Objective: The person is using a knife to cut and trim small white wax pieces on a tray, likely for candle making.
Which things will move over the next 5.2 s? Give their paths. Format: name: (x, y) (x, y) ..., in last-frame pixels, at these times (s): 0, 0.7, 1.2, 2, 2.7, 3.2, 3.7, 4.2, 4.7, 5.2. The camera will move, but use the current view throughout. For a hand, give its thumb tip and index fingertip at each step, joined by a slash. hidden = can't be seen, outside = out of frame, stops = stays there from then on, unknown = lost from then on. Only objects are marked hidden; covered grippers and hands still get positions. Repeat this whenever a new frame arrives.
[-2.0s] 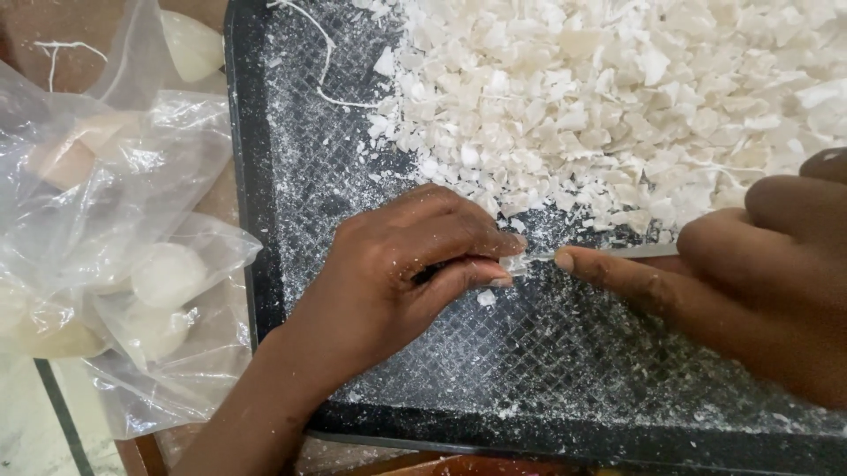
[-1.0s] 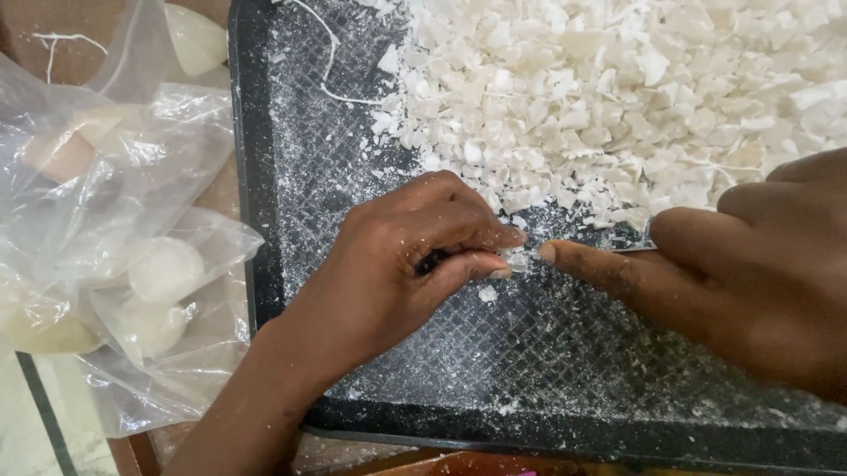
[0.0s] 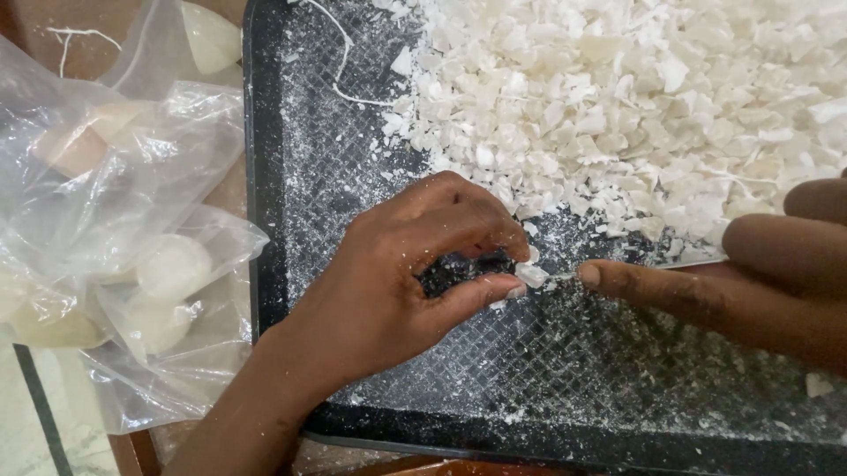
knife with blue handle: (675, 266) (664, 266) (666, 266) (665, 267) (657, 271) (649, 274) (699, 275) (679, 295) (677, 295) (656, 302)
small white wax chip: (531, 275) (528, 277) (529, 279) (529, 283) (531, 285) (531, 286) (545, 295) (536, 296) stops
left hand: (521, 296)/(521, 256) (524, 306)/(524, 266) (526, 303)/(524, 270) (526, 305)/(522, 280) (525, 310)/(523, 282) (527, 308)/(526, 279) (530, 311)/(532, 285) (536, 326)/(541, 294) (541, 330)/(546, 289) (537, 325)/(537, 291)
right hand: (690, 295)/(676, 260) (703, 234)/(642, 283) (694, 249)/(641, 278) (709, 275)/(663, 248) unknown

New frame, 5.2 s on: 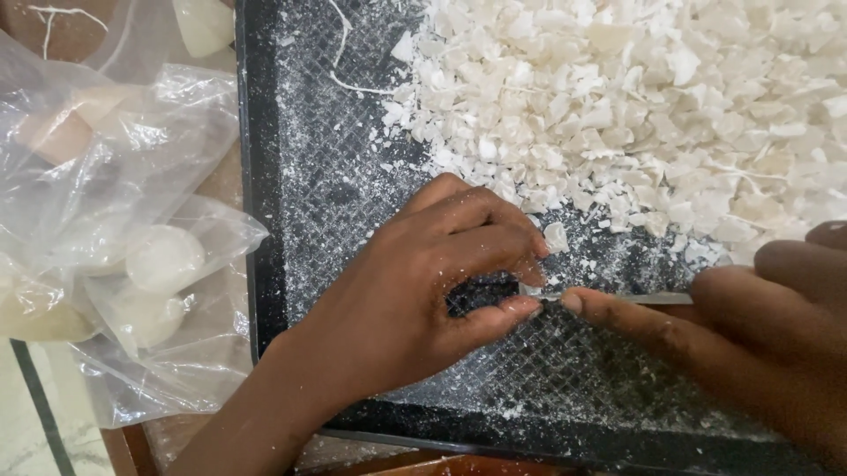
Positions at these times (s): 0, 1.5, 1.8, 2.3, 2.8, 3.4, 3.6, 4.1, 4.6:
knife with blue handle: (655, 299) (712, 235) (699, 239) (730, 229) (702, 225) outside outside hidden hidden
small white wax chip: (532, 291) (547, 253) (540, 251) (541, 255) (542, 251) hidden hidden hidden hidden
left hand: (534, 321)/(536, 286) (530, 280)/(540, 241) (529, 282)/(531, 246) (527, 287)/(530, 247) (534, 274)/(533, 240) (585, 213)/(624, 164) (722, 209)/(798, 161) (780, 242)/outside outside
right hand: (680, 352)/(568, 310) (781, 284)/(649, 256) (775, 275)/(629, 249) (783, 268)/(650, 239) (774, 279)/(641, 248) outside/(739, 200) outside unknown

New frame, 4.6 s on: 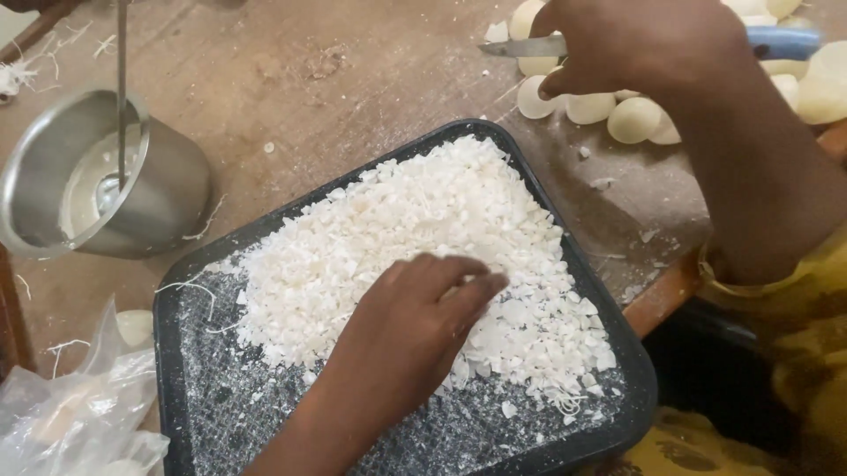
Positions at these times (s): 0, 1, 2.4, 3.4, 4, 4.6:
knife with blue handle: (532, 46) (403, 281) (360, 265) (357, 303) (357, 343) (346, 306)
white dome-shaped wax piece: (536, 98) (352, 276) (286, 276) (320, 307) (319, 352) (333, 328)
left hand: (482, 306)/(501, 282) (297, 339)/(320, 284) (172, 315)/(240, 284) (257, 347)/(292, 295) (297, 418)/(281, 331) (305, 368)/(315, 292)
right hand: (548, 99)/(551, 43) (411, 338)/(385, 267) (409, 280)/(374, 230) (434, 310)/(372, 283) (408, 347)/(401, 346) (403, 320)/(392, 295)

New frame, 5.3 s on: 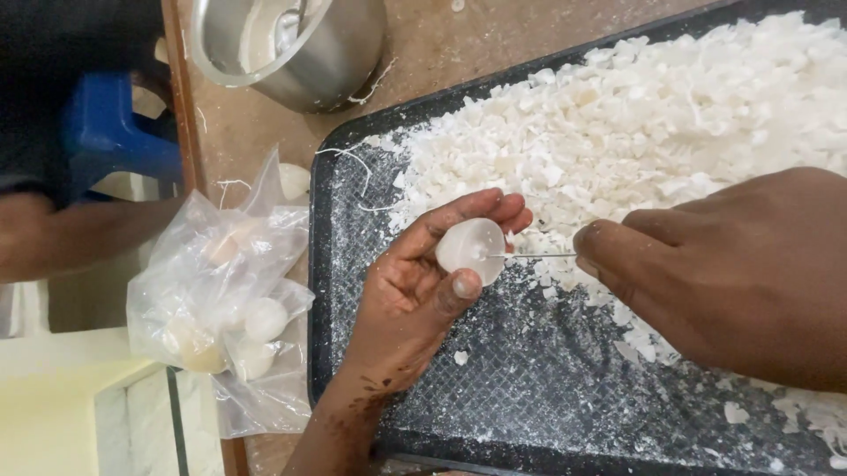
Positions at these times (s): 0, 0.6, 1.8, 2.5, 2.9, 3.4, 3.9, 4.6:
knife with blue handle: (545, 255) (529, 272) (527, 271) (531, 263) (534, 274) (533, 295) stops
white dome-shaped wax piece: (471, 251) (454, 273) (481, 285) (478, 270) (482, 269) (490, 281) (483, 271) (488, 293)
left hand: (477, 271)/(493, 197) (421, 226)/(480, 257) (467, 233)/(505, 247) (443, 203)/(499, 245) (430, 213)/(502, 249) (437, 236)/(506, 253) (451, 261)/(477, 230) (438, 212)/(510, 268)
right hand: (605, 295)/(591, 252) (614, 321)/(570, 266) (615, 300)/(582, 260) (613, 312)/(616, 279) (600, 325)/(614, 293) (589, 336)/(626, 309) (565, 309)/(606, 344) (597, 339)/(596, 302)

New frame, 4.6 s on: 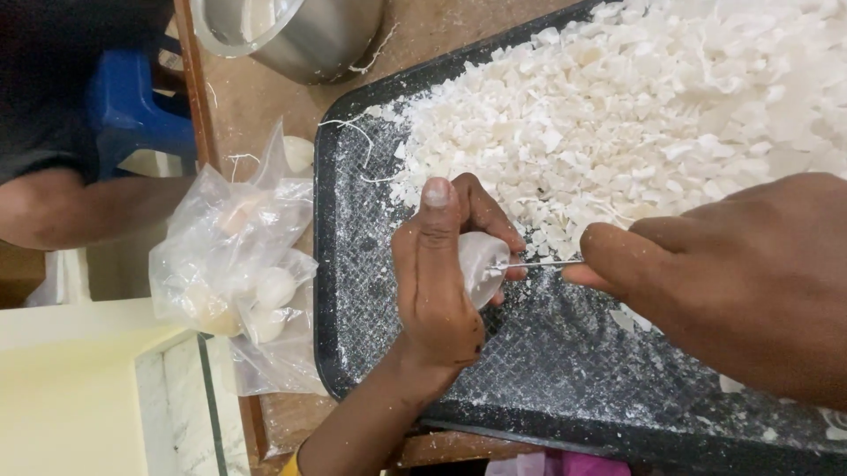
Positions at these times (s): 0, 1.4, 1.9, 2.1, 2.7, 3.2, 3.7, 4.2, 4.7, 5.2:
knife with blue handle: (540, 263) (511, 276) (535, 249) (528, 252) (512, 257) (526, 245) (513, 269) (530, 249) (529, 239) (537, 262)
white dome-shaped wax piece: (482, 267) (446, 259) (463, 258) (469, 259) (447, 245) (463, 247) (462, 252) (477, 251) (474, 233) (491, 264)
left hand: (424, 189)/(509, 241) (361, 222)/(466, 233) (392, 196)/(489, 247) (431, 175)/(487, 262) (373, 243)/(458, 201) (402, 186)/(490, 244) (396, 249)/(490, 218) (425, 172)/(507, 248) (416, 216)/(500, 204) (434, 201)/(506, 266)
right hand: (607, 312)/(610, 273) (556, 304)/(599, 322) (615, 295)/(636, 258) (647, 290)/(574, 253) (551, 278)/(593, 310) (639, 277)/(569, 233) (565, 286)/(603, 312) (612, 282)/(572, 232) (552, 279)/(598, 292) (595, 308)/(610, 280)

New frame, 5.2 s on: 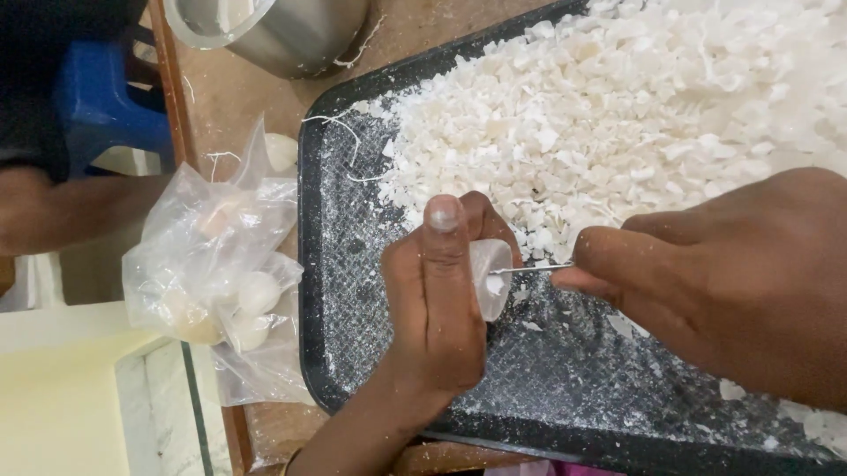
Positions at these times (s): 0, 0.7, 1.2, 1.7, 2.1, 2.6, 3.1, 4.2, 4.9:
knife with blue handle: (533, 268) (538, 259) (527, 292) (534, 233) (517, 262) (531, 183) (540, 207) (559, 168) (557, 155)
white dome-shaped wax piece: (490, 276) (475, 272) (472, 296) (483, 250) (471, 266) (474, 195) (491, 212) (474, 197) (443, 168)
left hand: (431, 212)/(504, 276) (409, 219)/(492, 260) (402, 250)/(497, 257) (448, 190)/(501, 245) (404, 229)/(493, 242) (471, 208)/(488, 176) (472, 234)/(509, 168) (487, 237)/(462, 163) (444, 200)/(429, 143)
right hand: (594, 317)/(608, 287) (609, 315)/(597, 252) (593, 305)/(632, 316) (608, 275)/(630, 238) (578, 289)/(608, 297) (631, 231)/(574, 172) (612, 239)/(595, 235) (631, 217)/(596, 180) (627, 214)/(597, 174)

